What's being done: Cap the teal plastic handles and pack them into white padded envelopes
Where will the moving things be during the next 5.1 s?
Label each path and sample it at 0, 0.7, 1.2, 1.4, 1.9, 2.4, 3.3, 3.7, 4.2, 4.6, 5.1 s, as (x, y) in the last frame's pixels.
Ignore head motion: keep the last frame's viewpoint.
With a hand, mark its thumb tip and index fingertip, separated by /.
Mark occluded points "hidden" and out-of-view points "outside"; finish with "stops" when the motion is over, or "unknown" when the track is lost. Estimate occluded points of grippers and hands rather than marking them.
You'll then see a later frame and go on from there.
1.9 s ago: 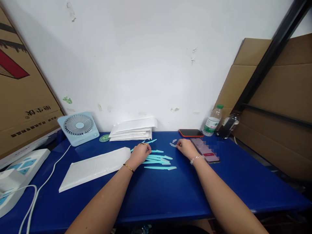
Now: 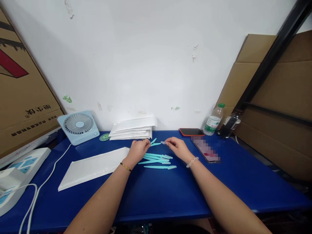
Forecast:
white padded envelope: (95, 167) (95, 167) (95, 167) (95, 167) (95, 167) (95, 167) (95, 167) (96, 166) (126, 160) (147, 155) (126, 160)
bunch of teal handles: (157, 159) (157, 159) (157, 159) (157, 159) (157, 159) (158, 161) (159, 159) (162, 151) (161, 150) (169, 143) hidden
teal plastic handle: (153, 145) (157, 151) (157, 151) (157, 151) hidden hidden hidden hidden hidden hidden hidden
teal plastic handle: (153, 141) (150, 144) (154, 147) (155, 148) (157, 151) hidden hidden hidden hidden hidden hidden
left hand: (150, 144)/(149, 147) (149, 148)/(148, 145) (147, 147)/(147, 150) (147, 148)/(148, 150) (152, 151)/(152, 151) (155, 166)/(155, 162) (155, 163)/(159, 147) (119, 171)/(124, 147) (144, 160)/(147, 144) (161, 158)/(162, 141) (127, 144)/(145, 128)
right hand: (167, 142)/(165, 143) (175, 142)/(170, 138) (171, 146)/(166, 143) (170, 147)/(167, 143) (165, 151)/(163, 147) (164, 165)/(161, 161) (163, 159)/(161, 155) (170, 153)/(170, 152) (170, 152)/(169, 151) (166, 149)/(162, 143) (141, 141)/(141, 133)

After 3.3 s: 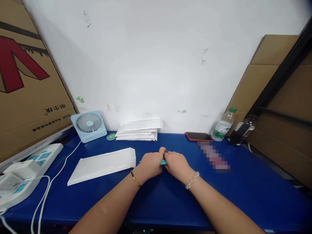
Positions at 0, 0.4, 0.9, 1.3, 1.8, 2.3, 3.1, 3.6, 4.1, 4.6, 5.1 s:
white padded envelope: (103, 164) (103, 164) (130, 160) (151, 157) (136, 159) (143, 167) (178, 139) stops
white padded envelope: (140, 125) (140, 125) (140, 125) (140, 125) (140, 125) (140, 125) (140, 125) (146, 133) (147, 141) (134, 139) (97, 128)
bunch of teal handles: (163, 162) (167, 154) (165, 153) (173, 146) hidden hidden hidden hidden hidden hidden hidden
bunch of teal handles: hidden hidden hidden hidden hidden hidden hidden hidden hidden (163, 159) (146, 158)
left hand: (159, 166)/(164, 150) (123, 171)/(129, 147) (148, 162)/(152, 146) (165, 161)/(167, 144) (133, 145)/(151, 130) (157, 145)/(161, 146) (154, 144)/(158, 146) (139, 134)/(147, 134) (138, 132)/(135, 127) (129, 125)/(126, 120) (110, 128)/(101, 108)
right hand: (168, 162)/(165, 158) (175, 157)/(175, 156) (175, 156)/(174, 154) (171, 152)/(167, 146) (146, 143)/(147, 135) (165, 144)/(161, 133) (178, 126)/(180, 127) (162, 134)/(161, 131) (167, 162)/(165, 145) (162, 163)/(158, 158) (161, 164)/(156, 156)

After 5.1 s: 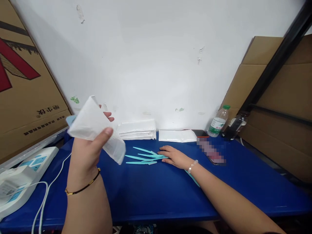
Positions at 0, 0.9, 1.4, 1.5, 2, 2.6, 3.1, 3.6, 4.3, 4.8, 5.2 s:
white padded envelope: (97, 129) (103, 159) stops
bunch of teal handles: (147, 157) (171, 160) (171, 162) (173, 163) (170, 165) (159, 163) (163, 164) stops
left hand: (114, 128)/(102, 108) (172, 167)/(168, 152) (159, 176)/(158, 147) (165, 176)/(161, 147) (160, 179)/(159, 143) (161, 162)/(159, 150) (155, 152)/(156, 153) (154, 149)/(154, 147) (152, 148)/(152, 148) (158, 155)/(156, 156) (159, 154)/(157, 153)
right hand: (163, 161)/(157, 154) (190, 163)/(190, 163) (186, 173)/(178, 148) (186, 180)/(179, 150) (180, 180)/(177, 149) (168, 164)/(163, 148) (170, 151)/(171, 152) (174, 154)/(173, 152) (177, 149)/(176, 149) (171, 156)/(173, 156) (177, 159)/(178, 158)

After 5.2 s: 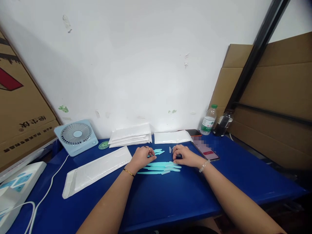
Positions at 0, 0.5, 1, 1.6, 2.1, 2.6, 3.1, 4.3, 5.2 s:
teal plastic handle: hidden hidden hidden hidden hidden hidden hidden (161, 172) (155, 148)
left hand: (156, 158)/(154, 157) (155, 156)/(153, 159) (158, 164)/(156, 164) (153, 155)/(151, 153) (153, 154)/(153, 157) (161, 167)/(159, 165) (150, 155)/(150, 154) (158, 174)/(156, 172) (156, 149)/(154, 154)
right hand: (174, 161)/(175, 160) (172, 157)/(174, 157) (168, 167)/(170, 165) (176, 163)/(177, 160) (174, 156)/(175, 156) (172, 169)/(173, 167) (172, 158)/(173, 156) (167, 173)/(169, 171) (171, 140)/(169, 139)

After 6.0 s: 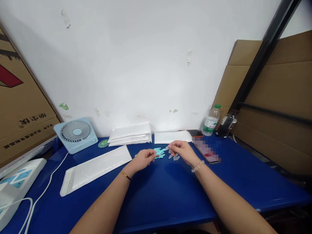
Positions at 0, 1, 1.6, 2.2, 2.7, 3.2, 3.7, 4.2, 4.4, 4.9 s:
teal plastic handle: (157, 153) (160, 177) stops
teal plastic handle: hidden (152, 155) (152, 152) (155, 153) (159, 154) (157, 170) stops
teal plastic handle: hidden hidden hidden hidden hidden (153, 156) (157, 156) (159, 157) (160, 158) (154, 170)
clear plastic cap: (166, 149) (173, 180) stops
clear plastic cap: hidden hidden (168, 148) (167, 150) (164, 154) (167, 170) stops
left hand: (158, 155)/(156, 160) (153, 158)/(154, 154) (151, 154)/(152, 152) (155, 155)/(154, 156) (157, 158)/(156, 158) (152, 157)/(152, 156) (152, 157)/(152, 157) (155, 158)/(155, 158) (157, 159)/(155, 159) (158, 162)/(156, 159)
right hand: (169, 146)/(169, 148) (178, 160)/(177, 160) (169, 150)/(168, 149) (169, 149)/(170, 149) (166, 156)/(165, 154) (178, 155)/(175, 153) (175, 156)/(173, 157) (169, 157)/(168, 158) (169, 158)/(167, 160) (168, 160)/(167, 160)

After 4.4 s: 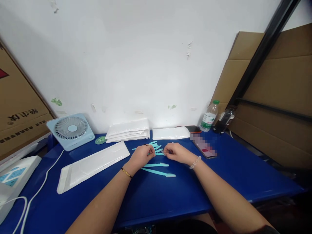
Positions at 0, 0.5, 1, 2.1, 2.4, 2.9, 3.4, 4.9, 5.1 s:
teal plastic handle: (158, 154) (153, 166) (153, 166) hidden hidden hidden hidden hidden hidden
teal plastic handle: hidden hidden (157, 151) (155, 160) stops
teal plastic handle: hidden hidden hidden (152, 149) (155, 149) (158, 152) (155, 154) stops
left hand: (155, 154)/(154, 155) (156, 157)/(155, 155) (150, 151)/(149, 155) (150, 151)/(150, 149) (150, 149)/(149, 153) (152, 152)/(152, 155) (145, 148)/(145, 148) (148, 149)/(147, 151) (148, 147)/(147, 151)
right hand: (167, 154)/(165, 155) (166, 156)/(165, 156) (170, 152)/(169, 152) (174, 148)/(172, 148) (174, 149)/(173, 149) (167, 151)/(166, 153) (176, 156)/(175, 154) (177, 146)/(178, 146) (174, 146)/(175, 147)

